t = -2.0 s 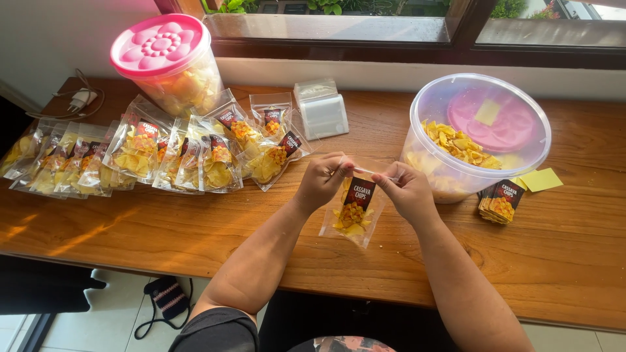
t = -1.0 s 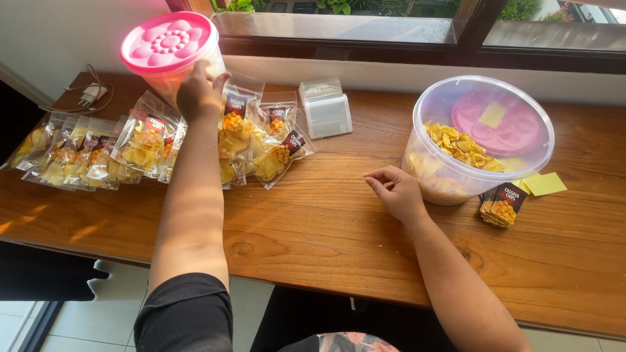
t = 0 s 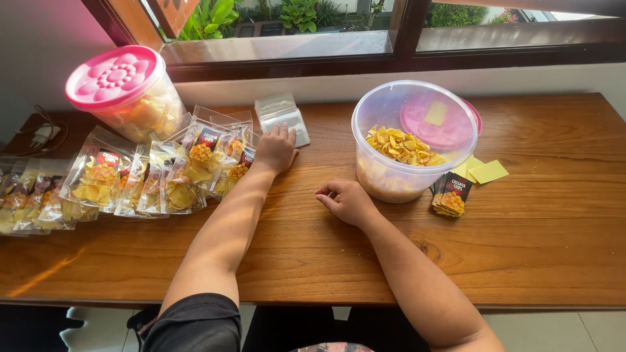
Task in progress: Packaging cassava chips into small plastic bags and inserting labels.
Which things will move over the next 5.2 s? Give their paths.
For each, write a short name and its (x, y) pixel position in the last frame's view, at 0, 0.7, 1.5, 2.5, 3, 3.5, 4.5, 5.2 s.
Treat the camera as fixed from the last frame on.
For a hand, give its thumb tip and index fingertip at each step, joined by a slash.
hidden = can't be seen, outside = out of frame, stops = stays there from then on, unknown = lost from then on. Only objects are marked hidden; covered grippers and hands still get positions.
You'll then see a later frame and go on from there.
empty clear zip bag: hidden (285, 128) (315, 139) (316, 198) (332, 204) (329, 208) stops
cassava chips sticker label: (453, 194) (453, 194) (453, 194) (451, 193) (452, 190) (336, 180) (324, 195) (319, 192)
left hand: (293, 150)/(293, 132) (293, 139)/(289, 143) (307, 150)/(304, 156) (330, 230)/(332, 207) (341, 246)/(344, 223) (330, 196)/(319, 204) (318, 193)/(320, 212) (318, 195)/(319, 214)
right hand: (319, 197)/(319, 194) (322, 202)/(320, 198) (328, 186)/(326, 181) (437, 203)/(460, 185) (460, 195)/(461, 196) (350, 184)/(354, 185) (324, 206)/(323, 191) (322, 198)/(319, 194)

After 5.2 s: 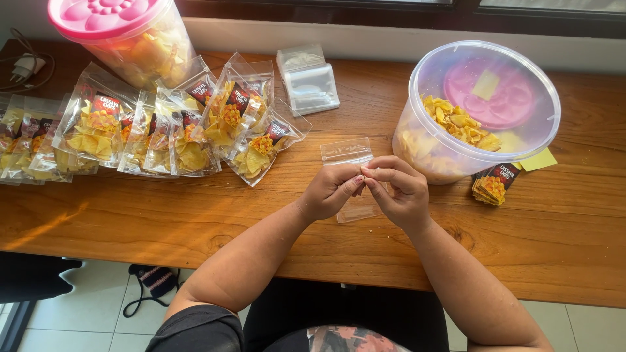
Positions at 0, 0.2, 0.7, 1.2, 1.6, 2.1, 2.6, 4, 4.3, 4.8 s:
cassava chips sticker label: (360, 170) (361, 168) (358, 163) (358, 161) (358, 161) (358, 160) (351, 160) (358, 187) (357, 195) (360, 199)
yellow sticker backing paper: hidden hidden (356, 157) (356, 155) (356, 155) (356, 154) (348, 155) (362, 144) (381, 148) (614, 126)
left hand: (360, 173)/(358, 195) (361, 174)/(357, 195) (362, 174)/(358, 194) (363, 175)/(358, 194) (363, 175)/(359, 194) (361, 173)/(360, 193) (361, 178)/(358, 190) (357, 167)/(351, 177) (363, 176)/(358, 183) (366, 182)/(352, 186)
right hand: (365, 178)/(362, 173) (367, 178)/(364, 175) (367, 180)/(365, 177) (368, 180)/(365, 175) (367, 180)/(365, 174) (367, 180)/(365, 173) (364, 178)/(364, 174) (374, 176)/(364, 167) (384, 163)/(381, 165) (583, 143)/(611, 146)

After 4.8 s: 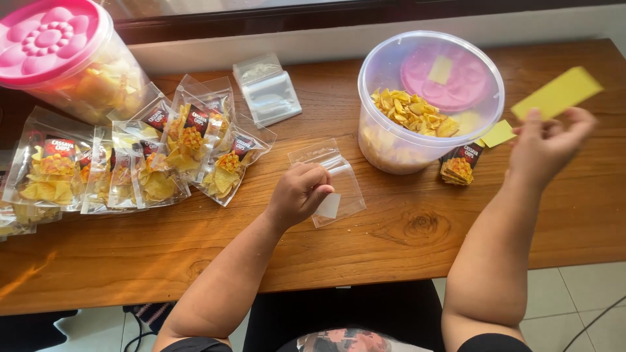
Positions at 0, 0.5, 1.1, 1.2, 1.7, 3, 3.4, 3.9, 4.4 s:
empty clear zip bag: (329, 182) (329, 182) (329, 182) (329, 182) (331, 188) (332, 192) (337, 193) (337, 205) (340, 198)
cassava chips sticker label: (328, 204) (324, 200) (328, 188) (337, 162) (329, 162) (326, 167) (335, 170) (365, 166) (334, 161)
left hand: (330, 187)/(319, 193) (319, 179)/(319, 193) (314, 184)/(321, 175) (303, 174)/(312, 162) (321, 188)/(312, 162) (323, 194)/(310, 164) (328, 201)/(312, 162) (330, 207)/(308, 148) (331, 202)/(324, 172)
right hand: (532, 114)/(557, 114) (495, 174)/(492, 171) (341, 189)/(342, 188) (355, 174)/(356, 170) (343, 176)/(348, 174) (343, 175)/(348, 175) (348, 168)/(355, 170) (386, 146)/(392, 152) (344, 174)/(351, 173)

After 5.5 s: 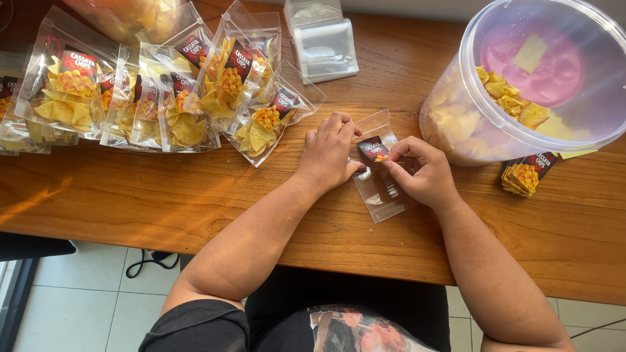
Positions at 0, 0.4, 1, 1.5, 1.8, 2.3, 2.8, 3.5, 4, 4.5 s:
empty clear zip bag: (377, 168) (378, 168) (378, 169) (379, 170) (377, 167) (379, 168) (379, 169) (378, 180) (386, 171) (383, 179)
cassava chips sticker label: (374, 151) (374, 151) (373, 152) (375, 154) (373, 154) (376, 155) (377, 158) (384, 158) (418, 150) (475, 137)
left hand: (360, 169)/(357, 137) (361, 169)/(358, 136) (360, 170)/(362, 140) (362, 169)/(364, 153) (363, 169)/(364, 152) (374, 167)/(376, 143) (369, 165)/(379, 137) (378, 177)/(368, 116) (375, 186)/(364, 118) (373, 194)/(368, 117)
right hand: (385, 162)/(393, 163) (385, 163)/(393, 163) (386, 164)/(393, 165) (384, 164)/(391, 165) (380, 169)/(388, 169) (380, 175)/(385, 174) (377, 176)/(382, 175) (384, 167)/(387, 167) (438, 137)/(442, 139) (502, 139)/(506, 147)

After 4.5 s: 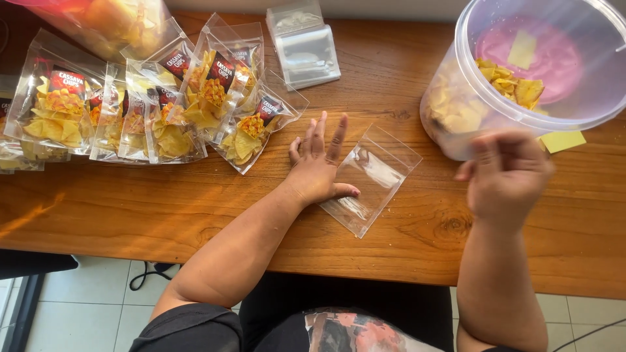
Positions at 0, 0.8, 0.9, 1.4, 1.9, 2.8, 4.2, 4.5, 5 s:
empty clear zip bag: (370, 181) (346, 189) (352, 180) (364, 166) (366, 167) (367, 169) (365, 175) (368, 178) (361, 204)
cassava chips sticker label: (452, 135) (364, 154) (363, 154) (359, 153) (361, 153) (363, 154) (363, 165) (366, 173) (364, 192)
left hand: (361, 197)/(350, 120) (352, 179)/(338, 155) (349, 169)/(337, 146) (352, 177)/(340, 142) (353, 180)/(352, 147) (352, 179)/(356, 147) (350, 185)/(356, 146) (351, 188)/(365, 146) (362, 168)/(379, 150)
right hand: (478, 136)/(483, 144) (381, 158)/(387, 162) (380, 159)/(386, 163) (368, 159)/(374, 160) (368, 158)/(376, 160) (369, 163)/(376, 164) (371, 206)/(353, 192) (378, 194)/(378, 195) (395, 154)/(394, 153)

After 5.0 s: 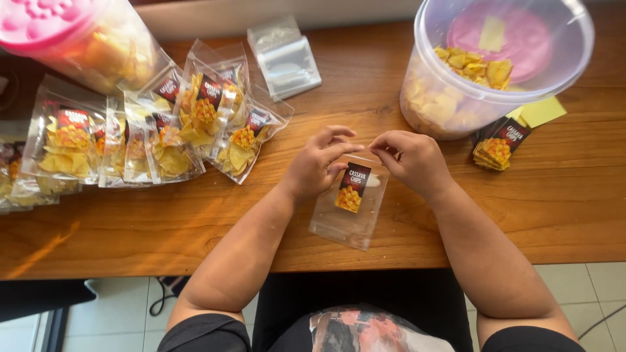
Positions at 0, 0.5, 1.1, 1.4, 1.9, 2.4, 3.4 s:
empty clear zip bag: (350, 198) (317, 126) (314, 132) (324, 132) (328, 127) (323, 127) (298, 140)
cassava chips sticker label: (352, 187) (321, 129) (320, 135) (328, 139) (334, 133) (332, 133) (298, 139)
left hand: (348, 165)/(361, 146) (365, 166)/(351, 159) (350, 164)/(343, 171) (355, 170)/(347, 177) (352, 158)/(342, 166) (347, 159)/(340, 163) (328, 153)/(322, 164)
right hand: (377, 148)/(376, 147) (356, 157)/(363, 150) (348, 174)/(347, 141) (351, 167)/(352, 160) (353, 157)/(356, 171) (348, 158)/(356, 171) (359, 158)/(337, 142)

